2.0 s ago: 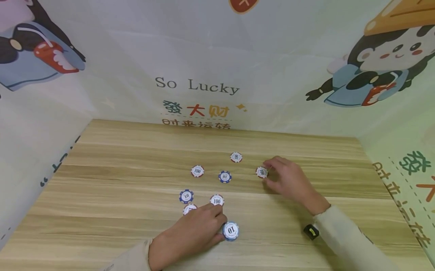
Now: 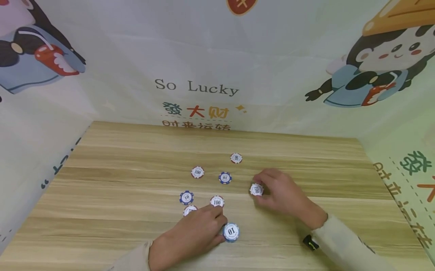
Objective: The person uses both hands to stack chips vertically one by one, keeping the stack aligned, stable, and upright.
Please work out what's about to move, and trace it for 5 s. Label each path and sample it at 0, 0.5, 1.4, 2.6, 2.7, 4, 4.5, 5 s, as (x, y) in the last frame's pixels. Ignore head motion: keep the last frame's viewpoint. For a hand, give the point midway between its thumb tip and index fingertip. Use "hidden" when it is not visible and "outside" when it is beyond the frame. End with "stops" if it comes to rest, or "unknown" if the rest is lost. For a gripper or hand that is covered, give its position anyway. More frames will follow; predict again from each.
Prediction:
red and white 100 poker chip: (256, 190) (248, 204) (236, 228) (231, 231) stops
left hand: (220, 223) (220, 222) (219, 223) (219, 223) (219, 223) (215, 212) (213, 198) (213, 197)
right hand: (247, 184) (239, 197) (227, 220) (223, 224) (223, 224) (227, 226) stops

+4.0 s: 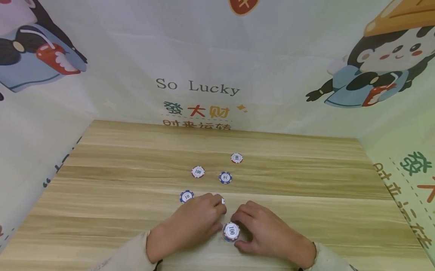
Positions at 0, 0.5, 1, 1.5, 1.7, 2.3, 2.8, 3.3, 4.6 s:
red and white 100 poker chip: (222, 201) (222, 201) (222, 201) (219, 203) (219, 204) (223, 214) (227, 225) (231, 230) (232, 231)
left hand: (215, 212) (214, 198) (213, 197) (212, 198) (212, 199) (219, 208) (222, 217) (226, 223) (228, 224)

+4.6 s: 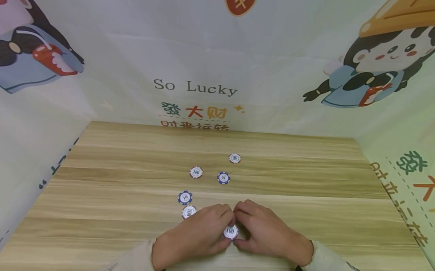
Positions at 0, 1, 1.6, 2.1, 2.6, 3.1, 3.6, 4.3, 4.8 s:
red and white 100 poker chip: (189, 212) hidden (192, 214) (192, 217) (200, 218) (220, 228) (230, 233) stops
left hand: (226, 224) (201, 214) (190, 208) (191, 211) (199, 213) (217, 221) (226, 225) stops

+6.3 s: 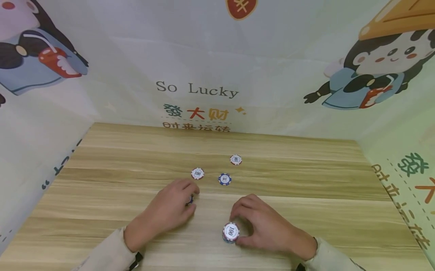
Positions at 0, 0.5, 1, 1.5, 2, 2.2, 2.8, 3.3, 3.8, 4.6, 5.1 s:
blue and white 10 poker chip: (190, 199) (189, 200) (191, 203) (206, 212) (220, 226) (225, 230) (231, 235) (232, 235) (232, 235) (232, 235) (231, 231)
left hand: (193, 194) (189, 195) (190, 199) (205, 208) (218, 221) (223, 226) (229, 229) (229, 229) (229, 229) (229, 229) (223, 215)

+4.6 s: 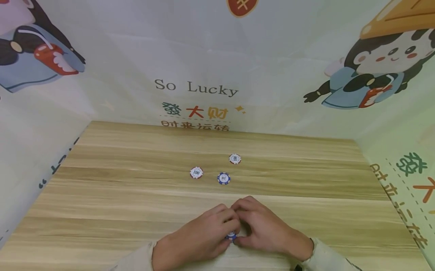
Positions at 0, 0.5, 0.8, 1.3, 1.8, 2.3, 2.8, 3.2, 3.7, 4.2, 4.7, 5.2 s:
red and white 100 poker chip: (196, 172) (196, 172) (196, 172) (196, 172) (198, 173) (200, 174) (199, 174) (198, 176) (204, 184) (214, 197) (220, 209) (226, 222)
left hand: (228, 228) (222, 214) (218, 204) (209, 188) (200, 176) (199, 171) (196, 170) (196, 173) (202, 180) (212, 192) (218, 203) (224, 214)

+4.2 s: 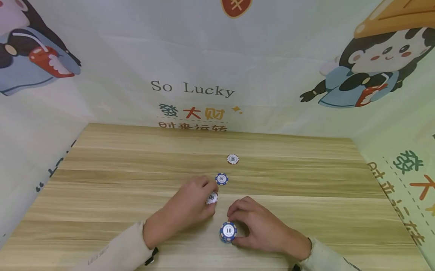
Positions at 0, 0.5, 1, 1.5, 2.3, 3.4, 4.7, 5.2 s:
red and white 100 poker chip: (212, 198) (218, 210) (224, 223) (228, 229) stops
left hand: (210, 192) (216, 204) (222, 214) (224, 222) (226, 224) (223, 214) (217, 179) (220, 175)

